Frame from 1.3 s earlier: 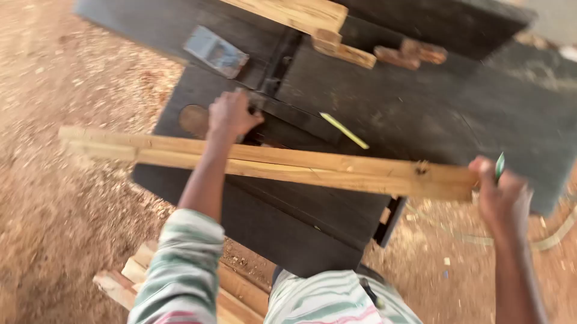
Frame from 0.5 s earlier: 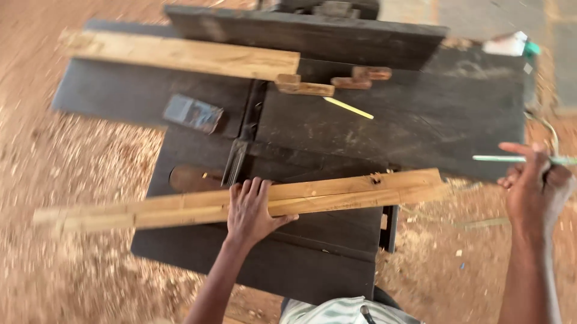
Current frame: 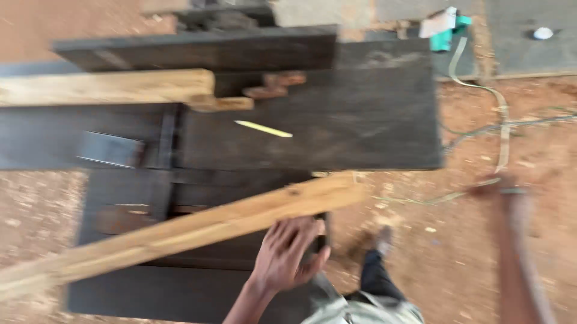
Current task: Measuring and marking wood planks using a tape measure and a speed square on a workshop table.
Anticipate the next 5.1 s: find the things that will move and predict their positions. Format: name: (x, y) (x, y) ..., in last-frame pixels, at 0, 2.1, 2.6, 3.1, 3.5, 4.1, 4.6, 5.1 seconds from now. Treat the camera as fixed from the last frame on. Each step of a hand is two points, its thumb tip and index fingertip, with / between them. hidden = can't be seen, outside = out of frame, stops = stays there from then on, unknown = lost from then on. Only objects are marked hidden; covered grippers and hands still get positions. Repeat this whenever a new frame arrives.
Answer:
wood plank with dark oval grain: (180, 239) (180, 239) (180, 239) (180, 239) (180, 239) (180, 239) (178, 239) (198, 233)
wood plank with a knot hole: (176, 227) (176, 227) (176, 227) (176, 227) (176, 227) (176, 227) (173, 222) (197, 214)
blue tape measure: (542, 34) hidden (486, 120) (423, 166) (349, 225) (162, 277) (114, 222) (131, 208)
pale green pencil: (512, 191) hidden hidden (420, 130) (337, 167) (317, 124) (351, 135) hidden

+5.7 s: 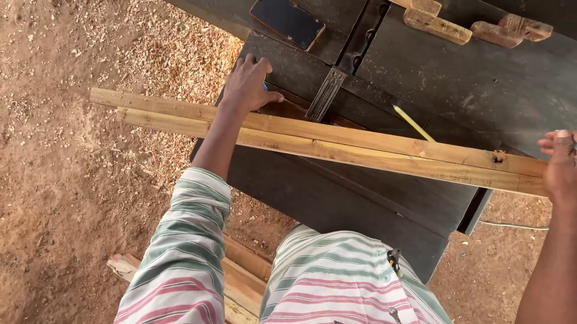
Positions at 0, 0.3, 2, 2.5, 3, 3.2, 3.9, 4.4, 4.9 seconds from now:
wood plank with dark oval grain: (334, 152) (335, 148) (351, 166) (333, 180) (296, 192) (277, 185) (305, 168) (293, 147) (313, 171)
wood plank with a knot hole: (325, 132) (326, 129) (324, 122) (332, 125) outside outside (538, 27) (464, 25) (464, 25)
blue tape measure: (264, 87) (266, 62) stops
dark metal try square: (335, 77) (335, 77) (146, 158) (138, 166) (133, 172) (117, 163) (214, 151) (214, 140) (214, 145)
pale green pencil: hidden hidden hidden (331, 91) outside outside (522, 29) (403, 34) (569, 137)
yellow pencil: (414, 124) (414, 124) (414, 124) (414, 124) (414, 124) (414, 124) (414, 124) (397, 61) (455, 60)
left hand: (281, 101)/(267, 70) (322, 97)/(302, 80) (183, 139)/(186, 146) (175, 150)/(178, 144) (165, 154)/(167, 158) (154, 161)/(150, 167) (234, 141)/(229, 151) (245, 136)/(242, 145) (237, 145)/(233, 160)
right hand: (563, 137)/(553, 139) (574, 152)/(554, 153) unknown

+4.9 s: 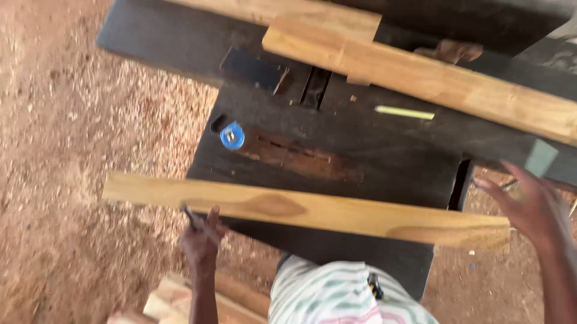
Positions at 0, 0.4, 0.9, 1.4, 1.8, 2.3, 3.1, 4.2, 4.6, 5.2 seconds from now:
wood plank with dark oval grain: (305, 211) (286, 180) (314, 191) (314, 209) (318, 226) (292, 182) (292, 165) (286, 199) (296, 200) (300, 214)
dark metal try square: (191, 217) (170, 189) (217, 204) (230, 222) (224, 232) (230, 191) (331, 166) (442, 173) (376, 169) (182, 262)
pale green pencil: (540, 159) (411, 110) (270, 55) (200, 7) (235, 21) (345, 77) (560, 187) (547, 204) (433, 197) (305, 189)
black smartphone: (254, 70) (254, 70) (239, 76) (179, 34) (189, 32) stops
left hand: (217, 210)/(216, 223) (200, 180)/(196, 181) (223, 210)/(210, 203) (242, 217)/(222, 213) (234, 232)/(216, 220) (237, 198)/(227, 191) (317, 189)/(306, 160) (438, 183)/(433, 151) (358, 177)/(352, 154) (203, 222)/(212, 218)
right hand: (481, 187)/(507, 167) (495, 174)/(491, 193) (258, 103)/(268, 68) (197, 63)/(207, 41) (224, 63)/(233, 44) (499, 183)/(488, 185) (513, 194)/(502, 184) (509, 218)/(491, 188) unknown

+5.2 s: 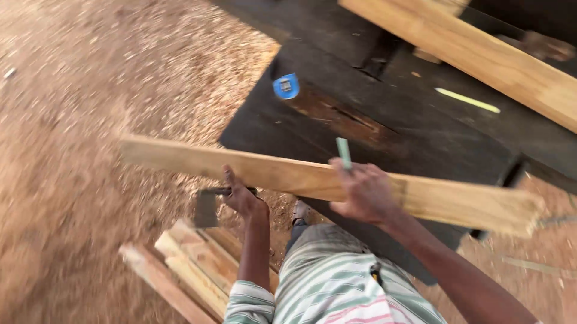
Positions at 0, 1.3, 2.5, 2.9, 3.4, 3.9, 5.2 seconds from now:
wood plank with dark oval grain: (329, 183) (328, 169) (349, 162) (341, 156) (343, 156) (348, 156) (358, 156)
dark metal try square: (207, 196) (417, 172) outside (575, 185) outside outside (575, 186)
pale green pencil: (344, 155) (565, 213) (542, 230) (518, 218) (518, 220) (518, 246) (525, 248)
left hand: (236, 165)/(243, 166) (357, 162)/(357, 143) (481, 209)/(478, 167) stops
right hand: (338, 207)/(341, 162) (514, 206)/(532, 194) (533, 221)/(529, 211) (506, 211)/(504, 203) (507, 212)/(504, 204) (506, 240)/(502, 232) (509, 234)/(502, 225)

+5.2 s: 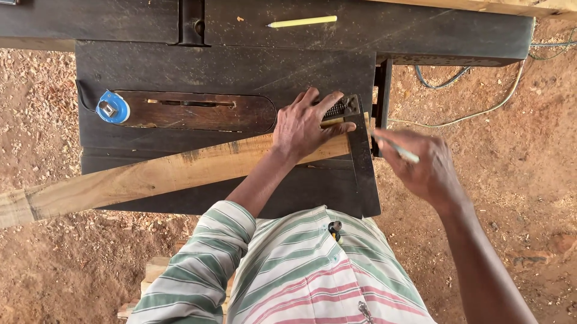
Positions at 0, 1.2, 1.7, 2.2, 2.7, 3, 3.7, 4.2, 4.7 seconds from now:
wood plank with dark oval grain: (180, 170) (158, 178) stops
blue tape measure: (112, 108) (112, 108) (143, 135) (214, 155) (175, 152) (182, 149) (187, 146) stops
dark metal try square: (353, 110) (286, 60) (179, 52) stops
pale green pencil: (399, 150) (350, 91) (304, 128) (393, 113) (376, 104) (377, 103) (379, 104) stops
left hand: (352, 134)/(337, 93) (236, 86)/(214, 64) (148, 129)/(159, 111) (243, 152)/(240, 137) (210, 150)/(199, 147) (218, 146)/(205, 144) (220, 144)/(210, 144) stops
right hand: (382, 146)/(376, 137) (327, 103)/(327, 69) (273, 127)/(271, 110) (345, 118)/(344, 116) (343, 112)/(342, 105) stops

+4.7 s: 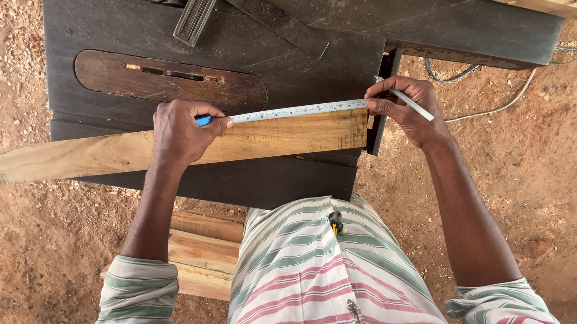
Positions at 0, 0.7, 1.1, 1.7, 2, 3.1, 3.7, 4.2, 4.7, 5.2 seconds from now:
wood plank with dark oval grain: (180, 147) (180, 147) (180, 147) (180, 147) (180, 147) (180, 147) (212, 151) (209, 156) (206, 153) (195, 152)
blue tape measure: (203, 120) (206, 124) (207, 123) (208, 126) (207, 124) (118, 88) stops
dark metal try square: (205, 9) (205, 9) (205, 9) (205, 9) (205, 9) (288, 41) (358, 94) (364, 95) (363, 97) (358, 96)
pale green pencil: (407, 100) (394, 126) (393, 129) (394, 131) (405, 126) (302, 101) (455, 172) (390, 122) (385, 122) (384, 121)
left hand: (231, 122)/(223, 120) (235, 123)/(227, 119) (236, 126)/(228, 126) (236, 127)/(228, 124) (235, 126)/(226, 123) (264, 78)/(258, 40) (345, 123)/(329, 79) (347, 129)/(336, 82) stops
right hand: (369, 103)/(371, 95) (362, 115)/(367, 115) (359, 117)/(366, 117) (359, 118)/(367, 118) (370, 110)/(373, 112) (287, 81)/(305, 64) (434, 146)/(436, 145) (376, 119)/(374, 109) (369, 118)/(369, 109) (368, 119)/(367, 111)

